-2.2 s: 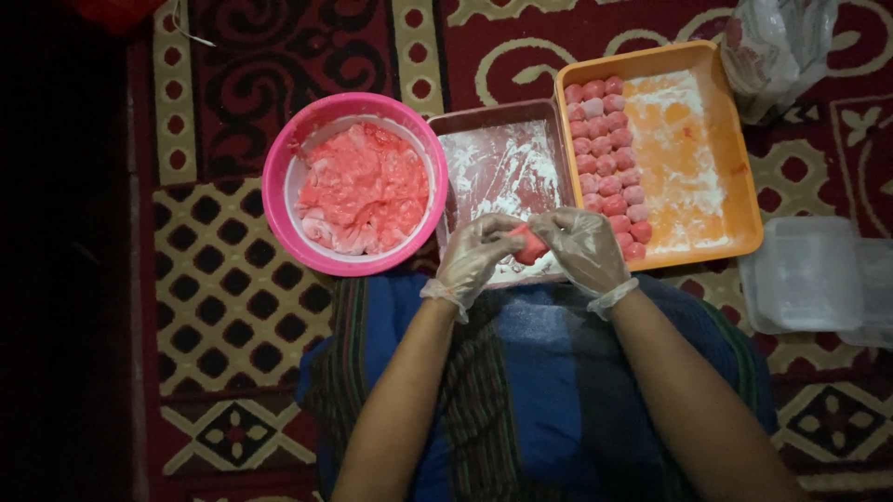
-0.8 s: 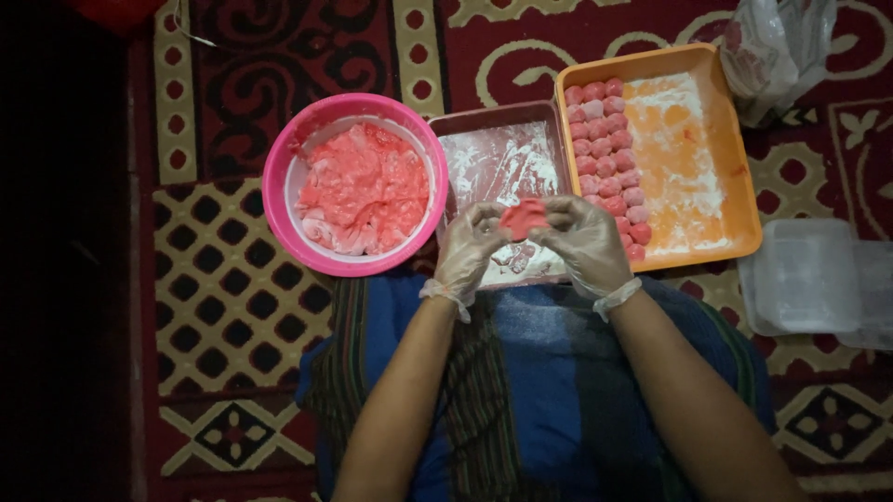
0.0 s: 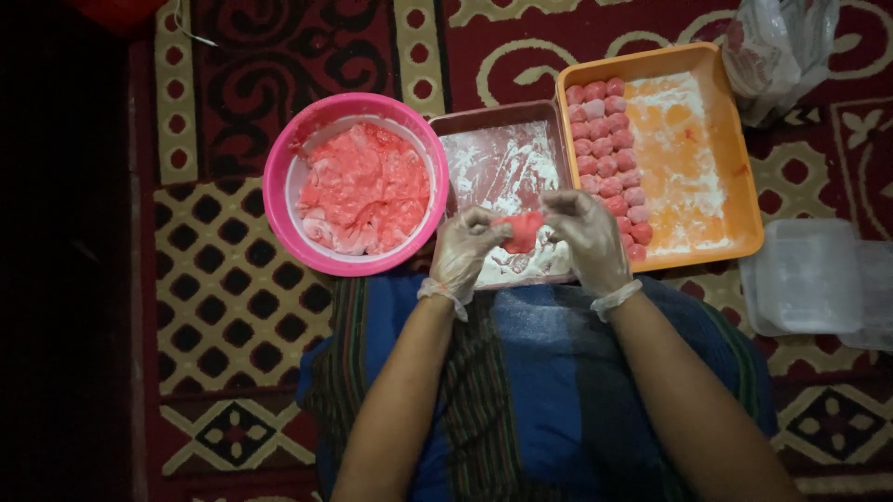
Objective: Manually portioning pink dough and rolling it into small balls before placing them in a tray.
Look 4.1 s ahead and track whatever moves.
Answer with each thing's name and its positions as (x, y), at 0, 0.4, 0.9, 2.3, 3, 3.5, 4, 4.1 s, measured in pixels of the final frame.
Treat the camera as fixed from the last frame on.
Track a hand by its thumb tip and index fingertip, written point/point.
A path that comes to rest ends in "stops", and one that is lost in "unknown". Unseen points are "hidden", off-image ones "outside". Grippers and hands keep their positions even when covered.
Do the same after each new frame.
small piece of pink dough: (520, 230) (525, 224) (524, 229) (526, 230) (526, 222) (528, 224) (507, 212) (499, 211)
left hand: (519, 225)/(506, 218) (513, 224)/(511, 220) (526, 228)/(522, 215) (528, 236)/(515, 220) (526, 245)/(508, 203) (517, 226)/(507, 211) (503, 215)/(498, 211) (495, 219)/(489, 205)
right hand: (539, 222)/(541, 191) (524, 231)/(538, 199) (524, 228)/(529, 205) (525, 227)/(527, 214) (538, 221)/(544, 202) (541, 221)/(545, 201) (514, 246)/(506, 238) (516, 252)/(501, 241)

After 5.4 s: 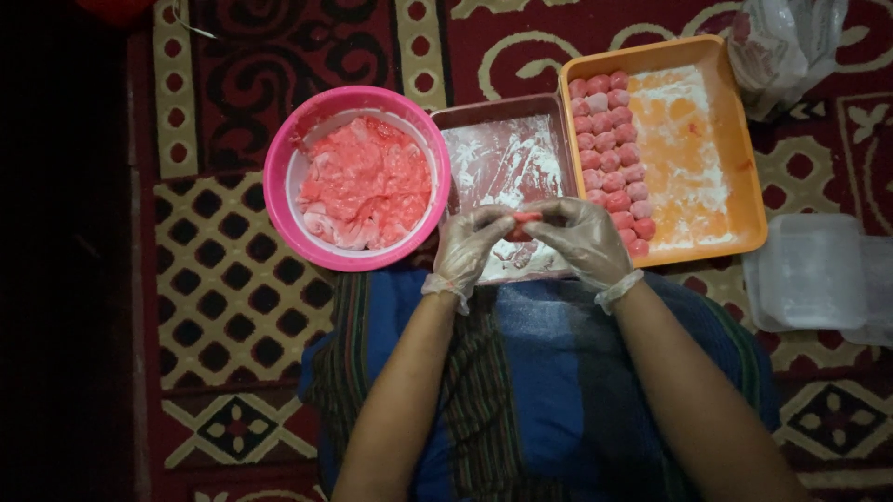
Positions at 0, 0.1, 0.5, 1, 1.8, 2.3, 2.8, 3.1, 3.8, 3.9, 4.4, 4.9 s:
small piece of pink dough: (523, 223) (526, 224) (505, 236) (487, 261) (496, 258) (497, 243) (520, 249) (522, 228) (546, 225) (545, 226) (529, 219) (542, 214)
left hand: (521, 221)/(519, 211) (512, 220)/(513, 213) (489, 233)/(495, 221) (482, 212)/(476, 207) (481, 217)/(479, 210) (483, 218)/(479, 211) (485, 222)/(483, 214) (488, 225)/(484, 217) (541, 244)/(541, 191) (547, 245)/(545, 194) (533, 227)/(527, 210) (537, 223)/(524, 202)
right hand: (521, 232)/(521, 212) (527, 230)/(528, 214) (512, 238)/(511, 227) (495, 266)/(488, 257) (506, 264)/(499, 263) (508, 245)/(508, 234) (524, 266)/(527, 254) (523, 244)/(524, 228) (559, 208)/(550, 200) (555, 209)/(551, 198) (527, 224)/(536, 207) (546, 231)/(559, 217)

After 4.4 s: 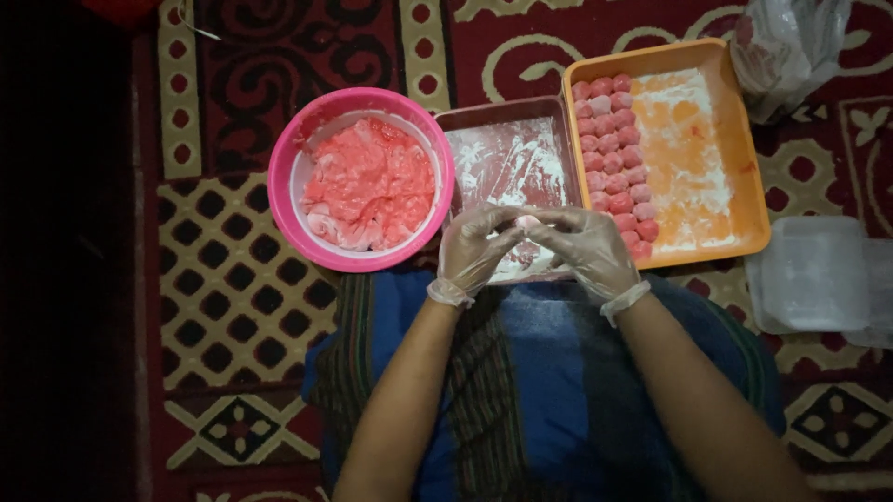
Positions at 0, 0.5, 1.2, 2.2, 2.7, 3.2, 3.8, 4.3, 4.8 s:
small piece of pink dough: (526, 223) (539, 218) (526, 213) (527, 218) (529, 225) (531, 227) (527, 222) (534, 223) (537, 239)
left hand: (530, 232)/(524, 214) (534, 226)/(521, 206) (517, 215)/(519, 209) (527, 223)/(522, 213) (542, 237)/(537, 212) (532, 235)/(528, 222) (536, 228)/(521, 209) (542, 238)/(532, 229) (536, 239)/(536, 224)
right hand: (524, 228)/(533, 211) (543, 235)/(556, 221) (534, 228)/(544, 213) (526, 229)/(538, 209) (535, 231)/(540, 218) (539, 223)/(550, 210) (529, 222)/(539, 212) (535, 225)/(544, 218) (548, 219)/(547, 214)

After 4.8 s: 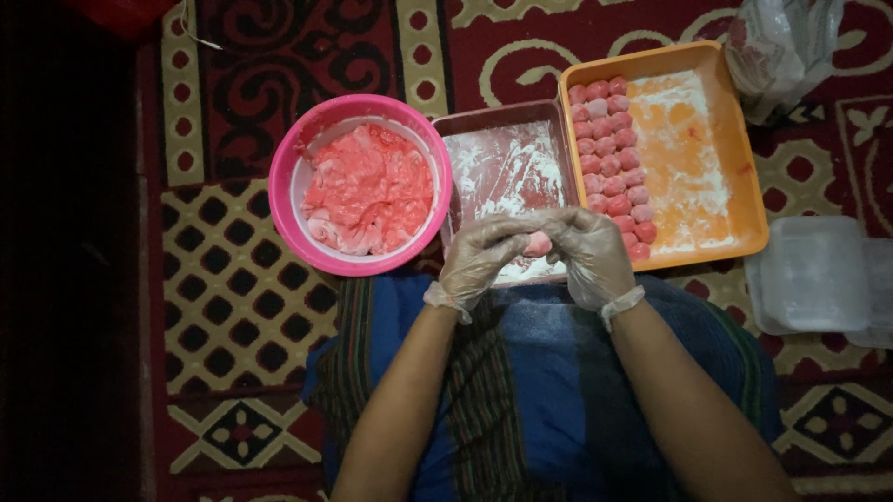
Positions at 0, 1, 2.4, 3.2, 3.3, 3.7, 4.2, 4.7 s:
small piece of pink dough: (536, 243) (530, 218) (525, 239) (524, 221) stops
left hand: (534, 242)/(534, 228) (519, 221)/(514, 209) (531, 239)/(525, 209) (513, 219)/(517, 209) (512, 220)/(515, 217) (514, 225)/(512, 223) (513, 224)/(515, 198) (530, 233)/(519, 215)
right hand: (547, 223)/(546, 218) (519, 238)/(530, 207) (530, 236)/(541, 219) (530, 234)/(542, 216) (526, 239)/(537, 223) (535, 228)/(543, 220) (528, 228)/(532, 219) (539, 228)/(541, 214)

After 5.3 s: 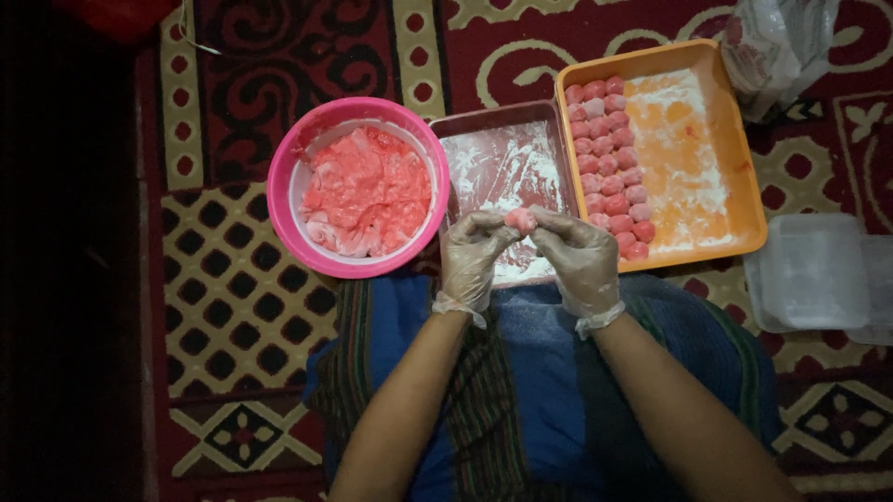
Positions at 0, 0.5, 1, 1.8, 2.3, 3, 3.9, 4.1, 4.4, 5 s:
small piece of pink dough: (520, 220) (525, 218) (523, 222) (512, 220) (515, 231) (498, 254) (501, 254) (502, 254) (503, 254) hidden
left hand: (522, 231)/(506, 217) (525, 233)/(513, 224) (524, 236)/(513, 230) (524, 227)/(518, 208) (510, 222)/(515, 221) (484, 215)/(526, 208) (442, 225)/(495, 194) (500, 301)/(496, 240) (443, 230)/(497, 191) (509, 255)/(541, 234)
right hand: (525, 234)/(537, 213) (526, 227)/(536, 214) (530, 231)/(539, 213) (529, 236)/(529, 218) (521, 235)/(524, 225) (509, 248)/(510, 246) (458, 336)/(452, 252) (485, 287)/(483, 215) (485, 252)/(494, 194) (500, 268)/(509, 194)

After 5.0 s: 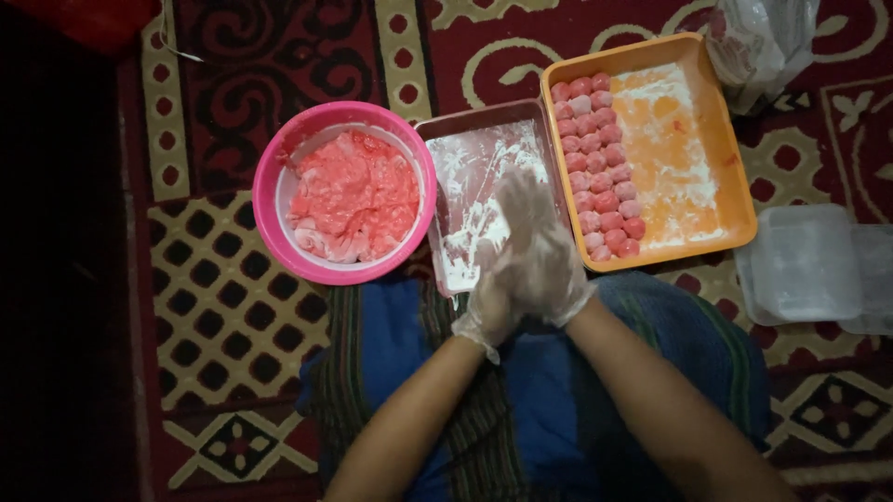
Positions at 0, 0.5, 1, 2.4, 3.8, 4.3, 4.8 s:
small piece of pink dough: hidden hidden (509, 242) (525, 254) (540, 254) stops
left hand: (501, 251)/(533, 229) (433, 216)/(476, 172) (426, 230)/(488, 179) (465, 235)/(516, 182) (491, 243)/(549, 204) (452, 215)/(494, 175) (524, 241)/(552, 212)
right hand: (491, 264)/(499, 190) (439, 321)/(446, 251) (494, 225)/(504, 191) (521, 223)/(516, 171) (548, 222)/(542, 154) (474, 313)/(465, 225) (531, 185)/(584, 135)

